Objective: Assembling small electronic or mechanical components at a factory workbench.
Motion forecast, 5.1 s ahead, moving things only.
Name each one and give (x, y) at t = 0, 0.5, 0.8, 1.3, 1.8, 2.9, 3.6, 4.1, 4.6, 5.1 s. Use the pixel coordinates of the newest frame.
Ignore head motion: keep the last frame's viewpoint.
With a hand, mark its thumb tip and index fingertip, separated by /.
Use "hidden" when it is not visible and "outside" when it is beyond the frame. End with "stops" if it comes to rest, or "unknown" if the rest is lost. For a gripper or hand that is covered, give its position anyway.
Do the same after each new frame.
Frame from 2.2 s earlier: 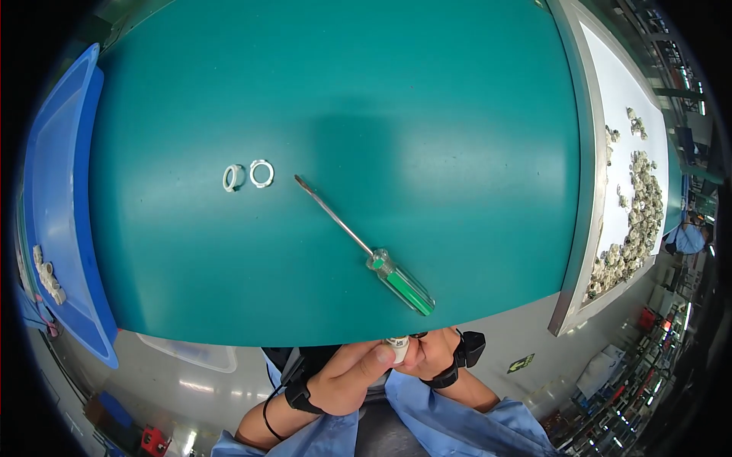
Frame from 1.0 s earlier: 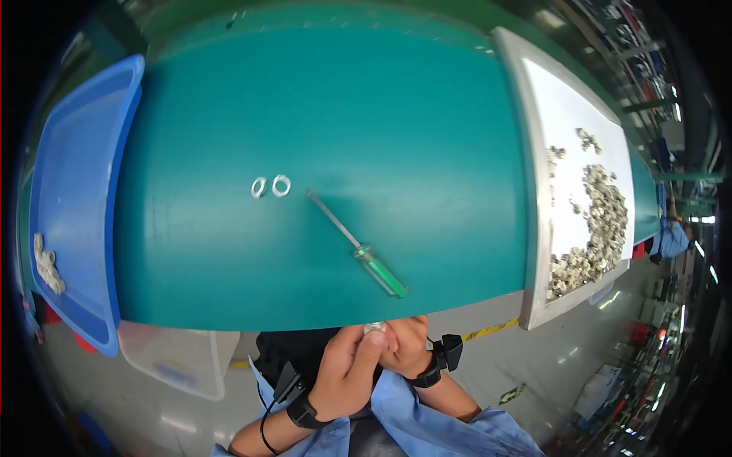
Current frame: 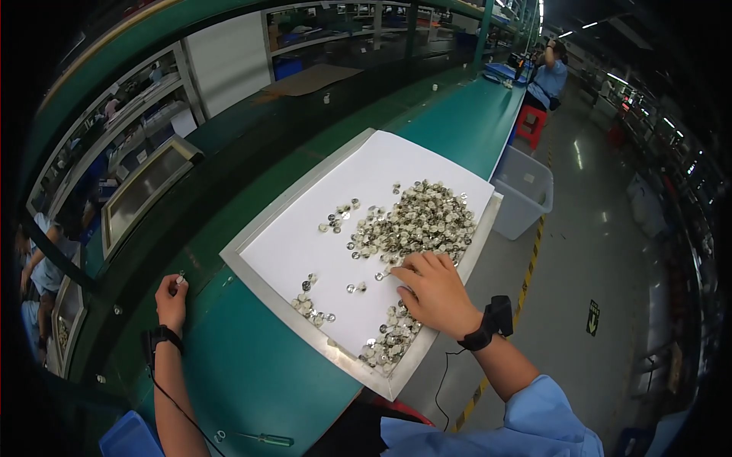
left hand: (180, 283)/(176, 277) (190, 317)/(177, 300) outside/(263, 446) outside outside outside outside outside unknown
right hand: (405, 289)/(399, 269) (409, 274)/(405, 269) (409, 249)/(404, 245) outside outside outside outside outside outside outside

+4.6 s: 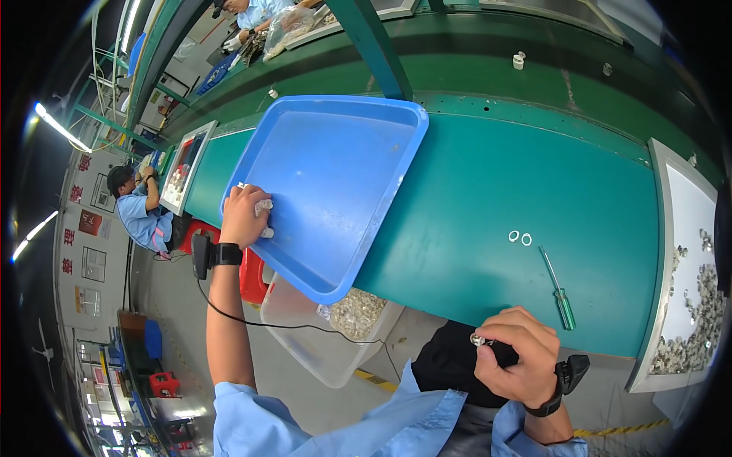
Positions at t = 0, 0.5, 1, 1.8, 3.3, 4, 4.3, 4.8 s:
small metal contact insert: (478, 339) (494, 336) (513, 342) (519, 346) (531, 366) (537, 350) (543, 322) hidden
white plastic socket housing: (263, 207) (445, 339) (495, 342) (511, 343) (523, 363) (530, 353) (537, 326) hidden
left hand: (263, 211)/(265, 196) (440, 329)/(434, 325) (500, 342)/(501, 330) (507, 340)/(513, 330) (516, 361)/(521, 357) (527, 350)/(527, 340) (538, 325)/(537, 312) (531, 320)/(526, 302)
right hand: (482, 346)/(484, 332) (499, 338)/(503, 321) (517, 347)/(522, 329) (525, 348)/(525, 334) (529, 374)/(537, 361) (529, 372)/(541, 342) (537, 349)/(554, 312) (516, 353)/(537, 312)

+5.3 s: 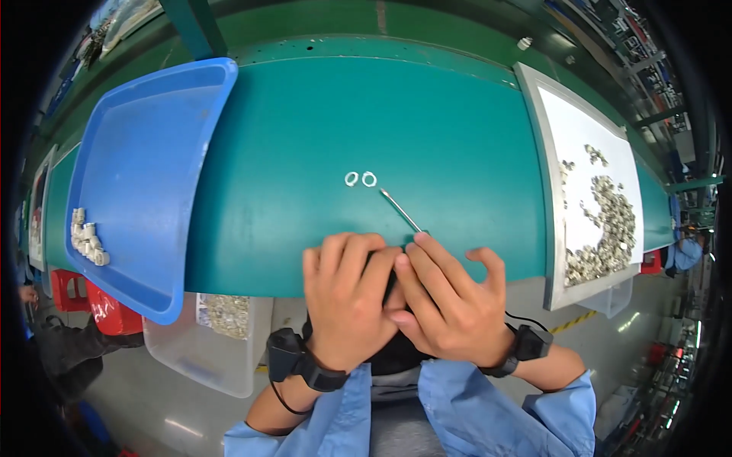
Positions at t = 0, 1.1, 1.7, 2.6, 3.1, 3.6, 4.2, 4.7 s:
small metal contact insert: hidden (401, 330) (393, 300) (382, 308) (402, 299) (389, 309) (382, 307) hidden
white plastic socket housing: hidden (399, 335) (394, 304) (385, 312) (404, 306) (393, 312) (384, 311) (386, 313)
left hand: (404, 275)/(395, 257) (419, 288)/(417, 277) (356, 214)/(357, 209) (387, 314)/(398, 315) (407, 311)/(417, 301) (395, 316)/(402, 317) (396, 312)/(397, 308) (397, 313)/(395, 309)
right hand: (403, 303)/(411, 258) (398, 347)/(401, 318) (394, 320)/(396, 293) (380, 324)/(385, 293) (402, 313)/(400, 293) (384, 321)/(390, 295) (380, 321)/(378, 296) (377, 318)/(376, 295)

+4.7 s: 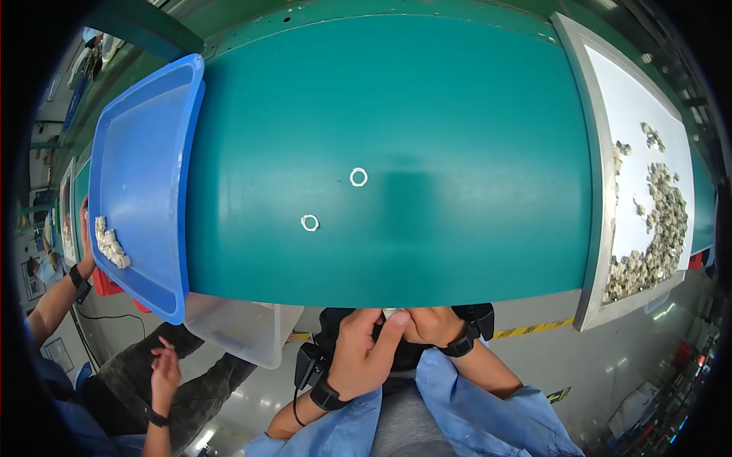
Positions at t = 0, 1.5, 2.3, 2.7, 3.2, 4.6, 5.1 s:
white plastic socket housing: (392, 312) (410, 403) (619, 46) (615, 42) (614, 27) hidden hidden
white plastic ring: (310, 223) (310, 223) (310, 223) (310, 223) (310, 239) (301, 260) (301, 260)
left hand: (403, 314)/(403, 307) (409, 415)/(427, 393) (381, 404)/(386, 353) (326, 264)/(296, 240) (312, 246)/(305, 229) (139, 314)/(127, 307) (132, 268)/(117, 265)
right hand: (388, 311)/(387, 287) (406, 402)/(411, 390) (623, 66)/(617, 54) (618, 39)/(619, 37) (636, 90)/(634, 71) (658, 203)/(660, 192) (651, 198)/(654, 184)

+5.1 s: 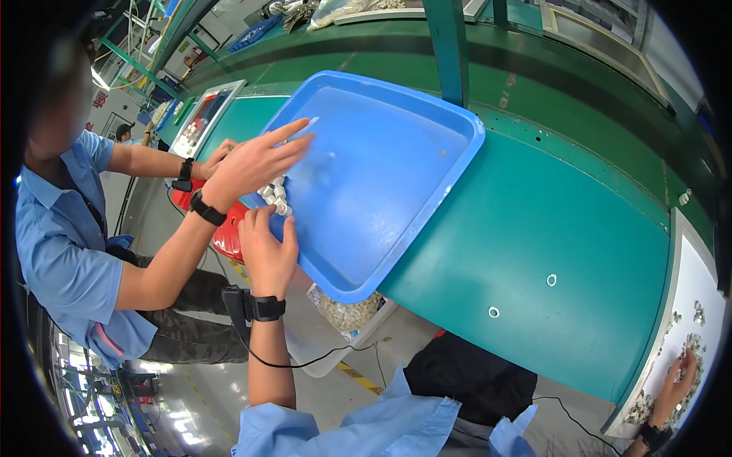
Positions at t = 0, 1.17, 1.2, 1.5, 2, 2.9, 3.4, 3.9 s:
white plastic socket housing: hidden (394, 311) (441, 317) (538, 374) (523, 370) (510, 376) (507, 380) (503, 382)
small metal contact insert: hidden hidden hidden (585, 389) (546, 377) (528, 388) (531, 384) (533, 378)
left hand: (289, 217)/(273, 203) (406, 307)/(418, 286) (439, 323)/(455, 301) (544, 383)/(556, 382) (536, 380)/(543, 379) (522, 384)/(526, 383) (523, 384)/(519, 383) (521, 386)/(532, 365)
right hand: (682, 362)/(688, 351) (681, 377)/(691, 366) (676, 386)/(686, 375) (580, 394)/(595, 376) (542, 382)/(555, 368) (536, 392)/(548, 390) (527, 396)/(540, 392) (529, 381)/(544, 379)

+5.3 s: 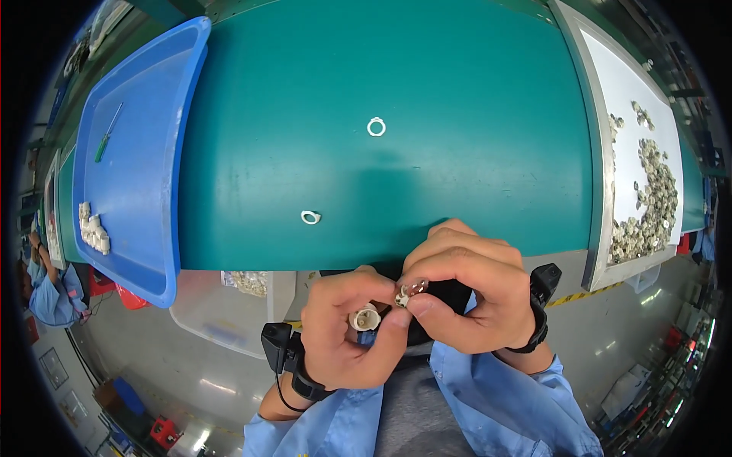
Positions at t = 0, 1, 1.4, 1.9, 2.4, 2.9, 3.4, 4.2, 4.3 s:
white plastic socket housing: (365, 319) (366, 319) (372, 330) (389, 342) (410, 348) (417, 353) stops
small metal contact insert: (409, 291) (412, 322) (399, 332) (413, 336) (423, 345) (427, 355) stops
left hand: (399, 310)/(383, 278) (357, 337)/(362, 299) (368, 353)/(371, 309) (413, 370)/(401, 330) (435, 359)/(422, 337) (438, 374)/(416, 351) (440, 375)/(417, 355) (443, 370)/(425, 353) (442, 369)/(425, 353)
right hand: (412, 296)/(409, 276) (405, 331)/(400, 304) (398, 334)/(391, 313) (418, 338)/(420, 328) (425, 335)/(427, 334) (424, 350)/(429, 343) (426, 355)/(432, 350) (425, 357)/(431, 344) (425, 357)/(431, 343)

